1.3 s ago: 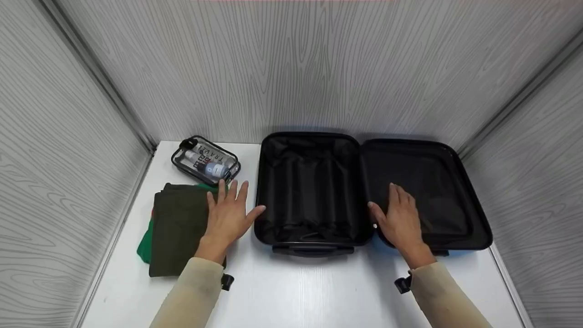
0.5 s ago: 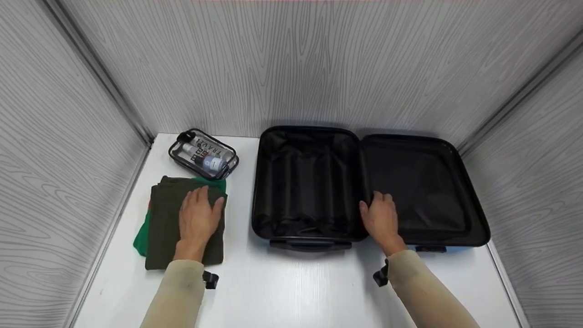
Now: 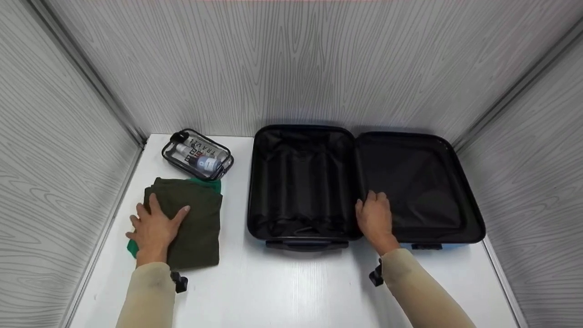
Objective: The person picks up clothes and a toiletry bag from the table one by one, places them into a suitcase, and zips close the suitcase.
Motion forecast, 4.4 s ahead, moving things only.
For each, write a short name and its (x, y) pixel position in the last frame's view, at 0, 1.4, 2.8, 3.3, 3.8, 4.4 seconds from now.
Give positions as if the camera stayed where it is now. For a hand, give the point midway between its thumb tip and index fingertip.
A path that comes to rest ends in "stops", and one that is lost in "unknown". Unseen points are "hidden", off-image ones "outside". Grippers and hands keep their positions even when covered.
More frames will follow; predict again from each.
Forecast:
olive green folded garment: (187, 223) (208, 223) (207, 220) (208, 220) (210, 210) (230, 172)
left hand: (167, 196) (179, 204) (177, 206) (180, 206) (195, 182) (219, 142)

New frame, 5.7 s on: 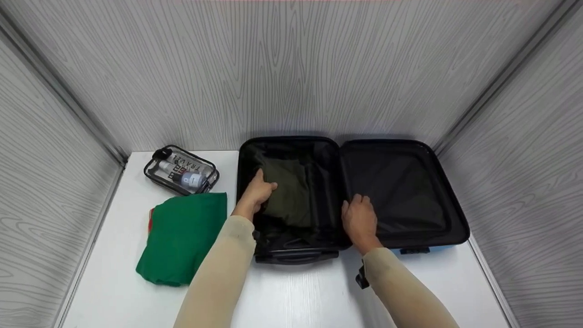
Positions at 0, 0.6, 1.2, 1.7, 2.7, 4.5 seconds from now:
left hand: (265, 170) (260, 184) (269, 207) (269, 209) (225, 194) (157, 233)

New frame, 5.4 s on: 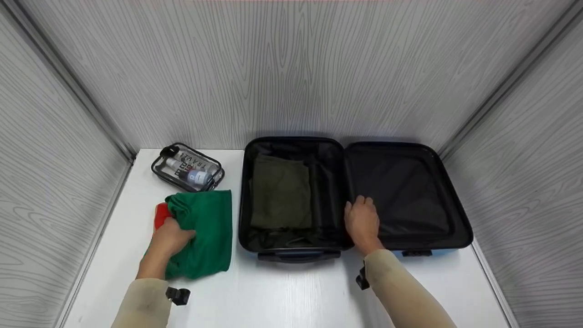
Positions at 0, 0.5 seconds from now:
left hand: (181, 221) (168, 215)

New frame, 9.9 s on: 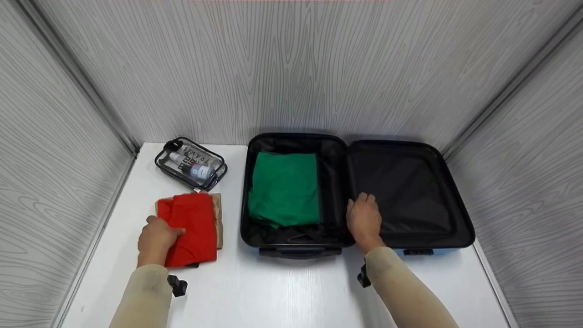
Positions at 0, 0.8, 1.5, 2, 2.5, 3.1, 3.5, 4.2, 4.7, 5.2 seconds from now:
red folded garment: (188, 230) (191, 227) (191, 219) (203, 202) (258, 179) (288, 187) (285, 187) (280, 190) stops
left hand: (166, 223) (169, 215) (180, 205) (192, 185) (245, 166) (276, 171) (268, 170) (291, 197) (286, 200) (272, 187)

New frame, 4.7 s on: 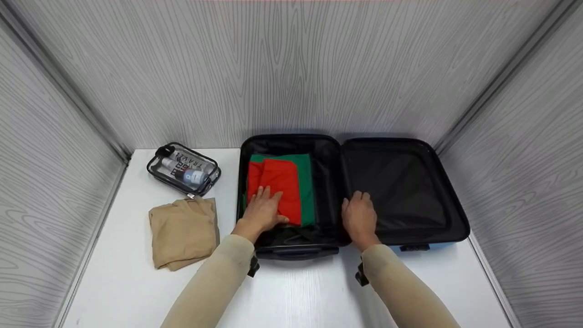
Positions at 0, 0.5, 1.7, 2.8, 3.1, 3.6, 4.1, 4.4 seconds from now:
beige folded garment: (183, 233) (183, 233) (186, 231) (196, 227) (199, 223) (202, 217) (205, 197) (220, 179)
left hand: (281, 201) (266, 189) (157, 224) (172, 219) (176, 216) (182, 207) (191, 188) (211, 173)

